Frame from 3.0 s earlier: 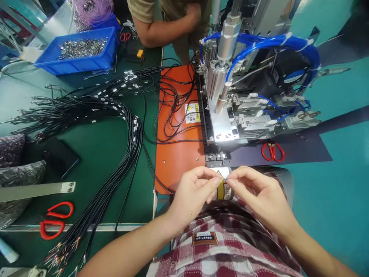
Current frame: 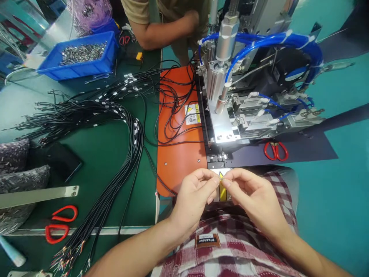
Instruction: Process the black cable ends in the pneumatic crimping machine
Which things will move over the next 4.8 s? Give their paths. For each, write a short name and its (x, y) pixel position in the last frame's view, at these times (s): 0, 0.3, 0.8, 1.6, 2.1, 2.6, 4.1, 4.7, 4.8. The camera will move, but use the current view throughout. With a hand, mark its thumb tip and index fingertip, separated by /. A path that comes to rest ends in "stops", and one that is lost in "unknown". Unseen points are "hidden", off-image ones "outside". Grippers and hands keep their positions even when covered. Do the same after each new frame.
black cable with stripped wire ends: (158, 178) (159, 177) (158, 177) (158, 177) (158, 178) (157, 172) stops
left hand: (222, 177)/(219, 183) (222, 178)/(219, 184) (222, 178)/(219, 183) (219, 176)/(217, 182) (219, 175)/(217, 182) (240, 196)/(241, 204) (220, 160)/(223, 157) stops
right hand: (223, 180)/(225, 185) (224, 179)/(225, 186) (223, 179)/(224, 184) (223, 180)/(223, 185) (223, 180)/(223, 181) (231, 188)/(237, 204) (227, 151)/(230, 159) stops

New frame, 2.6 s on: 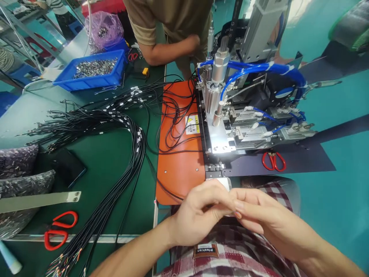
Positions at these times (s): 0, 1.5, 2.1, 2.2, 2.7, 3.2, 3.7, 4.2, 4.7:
left hand: (233, 205)/(234, 213) (217, 169)/(220, 166) (218, 169)/(220, 168) stops
right hand: (226, 197)/(232, 213) (225, 161)/(228, 168) (226, 163)/(229, 168) (226, 162)/(229, 168) (225, 162)/(228, 170) (228, 163)/(228, 166) (228, 163)/(229, 168) (226, 161)/(229, 169) (221, 159)/(223, 165)

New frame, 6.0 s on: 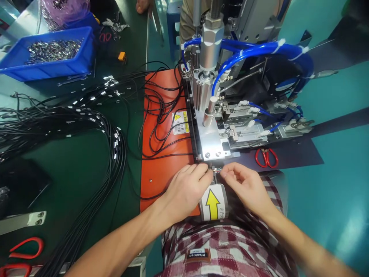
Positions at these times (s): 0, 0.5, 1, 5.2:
left hand: (208, 178)/(210, 175) (202, 186)/(211, 177) (207, 183)/(213, 174) (154, 253)/(155, 219)
right hand: (222, 172)/(221, 177) (223, 170)/(224, 174) (219, 165)/(220, 173) (195, 269)/outside

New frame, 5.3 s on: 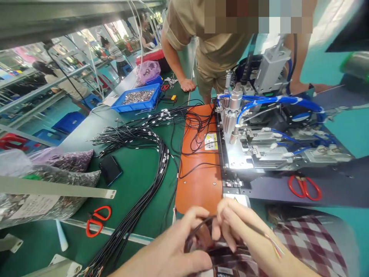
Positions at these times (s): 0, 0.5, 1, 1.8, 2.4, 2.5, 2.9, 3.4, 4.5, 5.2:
black cable with stripped wire ends and white tag: (193, 231) (183, 175) stops
left hand: (209, 243)/(211, 227) (214, 203)/(220, 184) (233, 193)/(241, 191) (241, 197)/(249, 194) (243, 197)/(247, 195) (243, 198)/(247, 196) (245, 201)/(252, 198) (242, 203)/(245, 198) (243, 196)/(239, 201) (243, 197)/(241, 201)
right hand: (224, 212)/(221, 236) (223, 200)/(221, 199) (245, 199)/(247, 189) (248, 193)/(249, 203) (252, 199)/(251, 200) (254, 198)/(253, 201) (250, 198)/(252, 210) (247, 207)/(249, 211) (241, 204)/(244, 212) (248, 197)/(251, 208)

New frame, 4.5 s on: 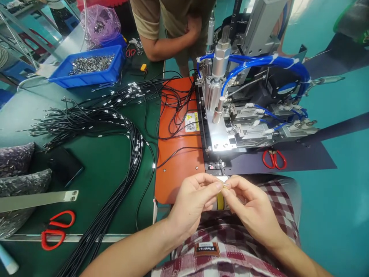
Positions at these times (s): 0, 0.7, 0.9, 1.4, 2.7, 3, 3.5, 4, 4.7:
left hand: (225, 183)/(221, 188) (225, 184)/(223, 187) (225, 183)/(223, 185) (229, 189)/(227, 193) (223, 183)/(220, 186) (221, 183)/(220, 185) (222, 184)/(221, 187) (222, 186)/(220, 188) (217, 175)/(224, 174)
right hand: (223, 190)/(225, 198) (230, 182)/(232, 193) (232, 189)/(231, 196) (228, 180)/(235, 192) (224, 183)/(226, 189) (224, 182)/(225, 190) (226, 183)/(229, 190) (226, 184)/(228, 192) (227, 166)/(230, 173)

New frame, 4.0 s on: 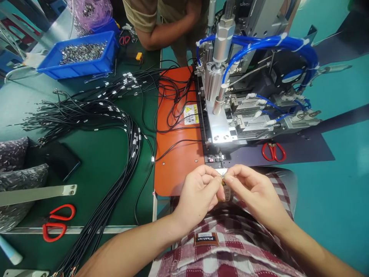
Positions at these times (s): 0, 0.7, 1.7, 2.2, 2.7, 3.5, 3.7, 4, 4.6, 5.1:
left hand: (222, 177)/(220, 180) (217, 167)/(224, 166) (217, 162)/(219, 156) (217, 161)/(220, 157) (216, 160)/(219, 156) (216, 160)/(220, 156) (216, 160)/(220, 157) (216, 160)/(220, 157) stops
right hand: (225, 176)/(228, 183) (227, 158)/(229, 165) (226, 153)/(228, 160) stops

